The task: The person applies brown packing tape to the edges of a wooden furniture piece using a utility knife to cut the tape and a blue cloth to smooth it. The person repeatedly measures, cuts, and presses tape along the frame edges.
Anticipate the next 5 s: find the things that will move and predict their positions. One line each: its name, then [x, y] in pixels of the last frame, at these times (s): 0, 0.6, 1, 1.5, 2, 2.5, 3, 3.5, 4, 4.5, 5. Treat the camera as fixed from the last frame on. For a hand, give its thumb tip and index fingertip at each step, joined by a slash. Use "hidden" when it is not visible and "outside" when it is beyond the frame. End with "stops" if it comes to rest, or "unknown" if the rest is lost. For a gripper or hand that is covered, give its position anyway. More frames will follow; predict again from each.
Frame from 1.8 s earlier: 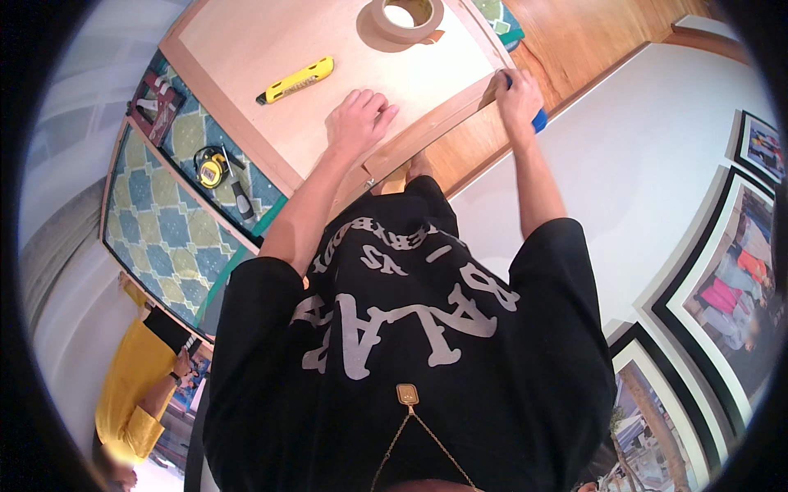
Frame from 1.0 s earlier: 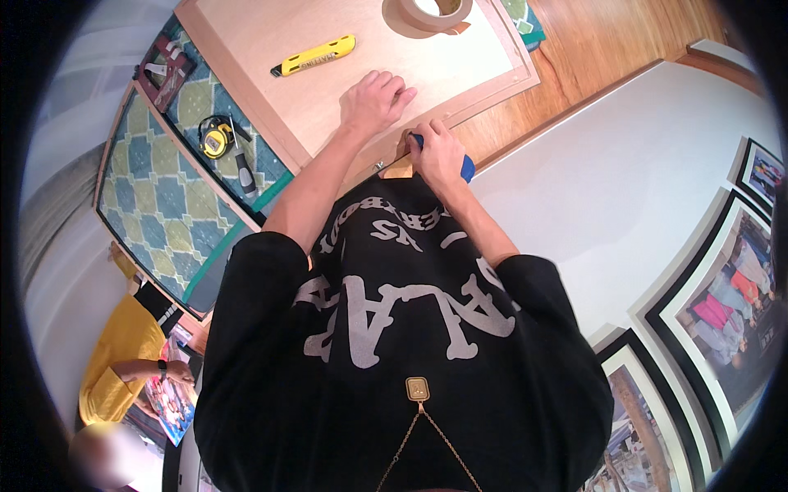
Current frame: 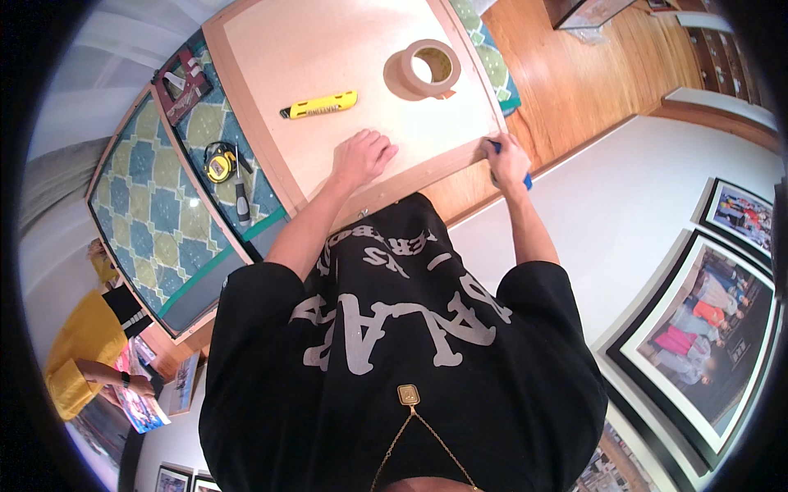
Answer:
wooden frame with plywood backing: [348, 84] [348, 84] [343, 93] [362, 102] [381, 62] [364, 68] [351, 69] [344, 69] stops
roll of brown packing tape: [431, 68] [431, 68] [431, 68] [431, 68] [431, 68] [431, 68] [360, 122] [464, 97] [525, 99] [503, 60] [503, 44]
blue cloth: [520, 175] [508, 83] outside outside [530, 36] [515, 86] [508, 83] [452, 70] stops
left hand: [394, 149]/[384, 150] [361, 193]/[343, 209] [399, 180]/[397, 183] [410, 208]/[405, 207] [301, 155]/[306, 172] [260, 126]/[255, 145] [373, 156]/[346, 88] [433, 112]/[445, 63] [522, 65]/[513, 64] [453, 5]/[443, 5] outside
right hand: [486, 144]/[492, 142] [480, 72]/[488, 67] outside outside [507, 17]/[509, 20] [501, 57]/[501, 62] [498, 58]/[507, 61] [494, 134]/[475, 110] [524, 130]/[524, 121] [504, 60]/[499, 59] [503, 42]/[498, 45]

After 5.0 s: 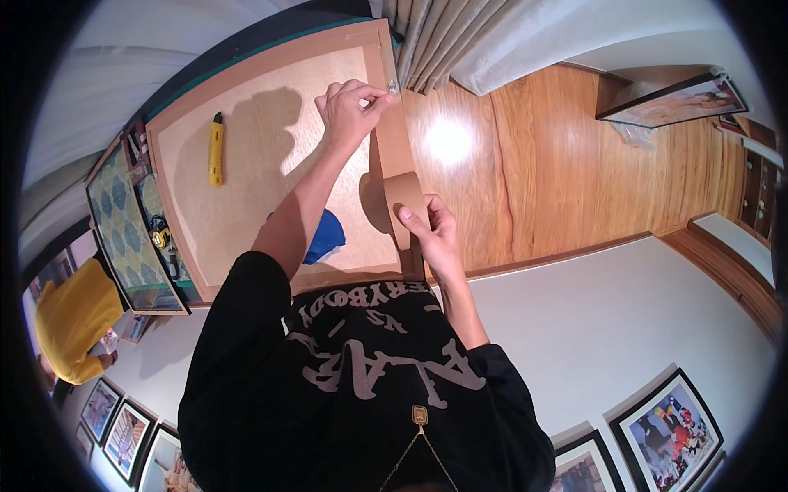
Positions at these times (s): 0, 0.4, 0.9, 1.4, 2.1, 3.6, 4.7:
roll of brown packing tape: [405, 207] [403, 199] [408, 212] [421, 290] [429, 324] [429, 317] [399, 315]
left hand: [389, 101]/[382, 99] [388, 99]/[381, 100] [388, 95]/[382, 91] [391, 96]/[386, 88] [386, 90]/[379, 79] [407, 220]/[378, 157] [424, 257]/[374, 229]
right hand: [399, 208]/[405, 201] [394, 211]/[402, 202] [393, 207]/[393, 221] [394, 296]/[404, 286] [399, 306]/[396, 298] [407, 266]/[397, 280] [401, 84]/[412, 87]

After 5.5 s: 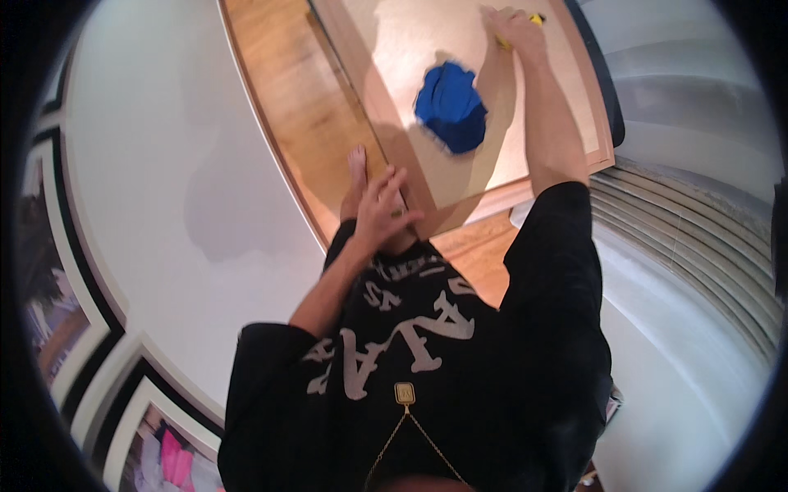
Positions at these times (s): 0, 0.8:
yellow utility knife: [517, 32] [437, 235]
left hand: [421, 222]/[402, 175] [403, 233]/[403, 185]
right hand: [493, 19]/[514, 16] [437, 247]/[444, 226]

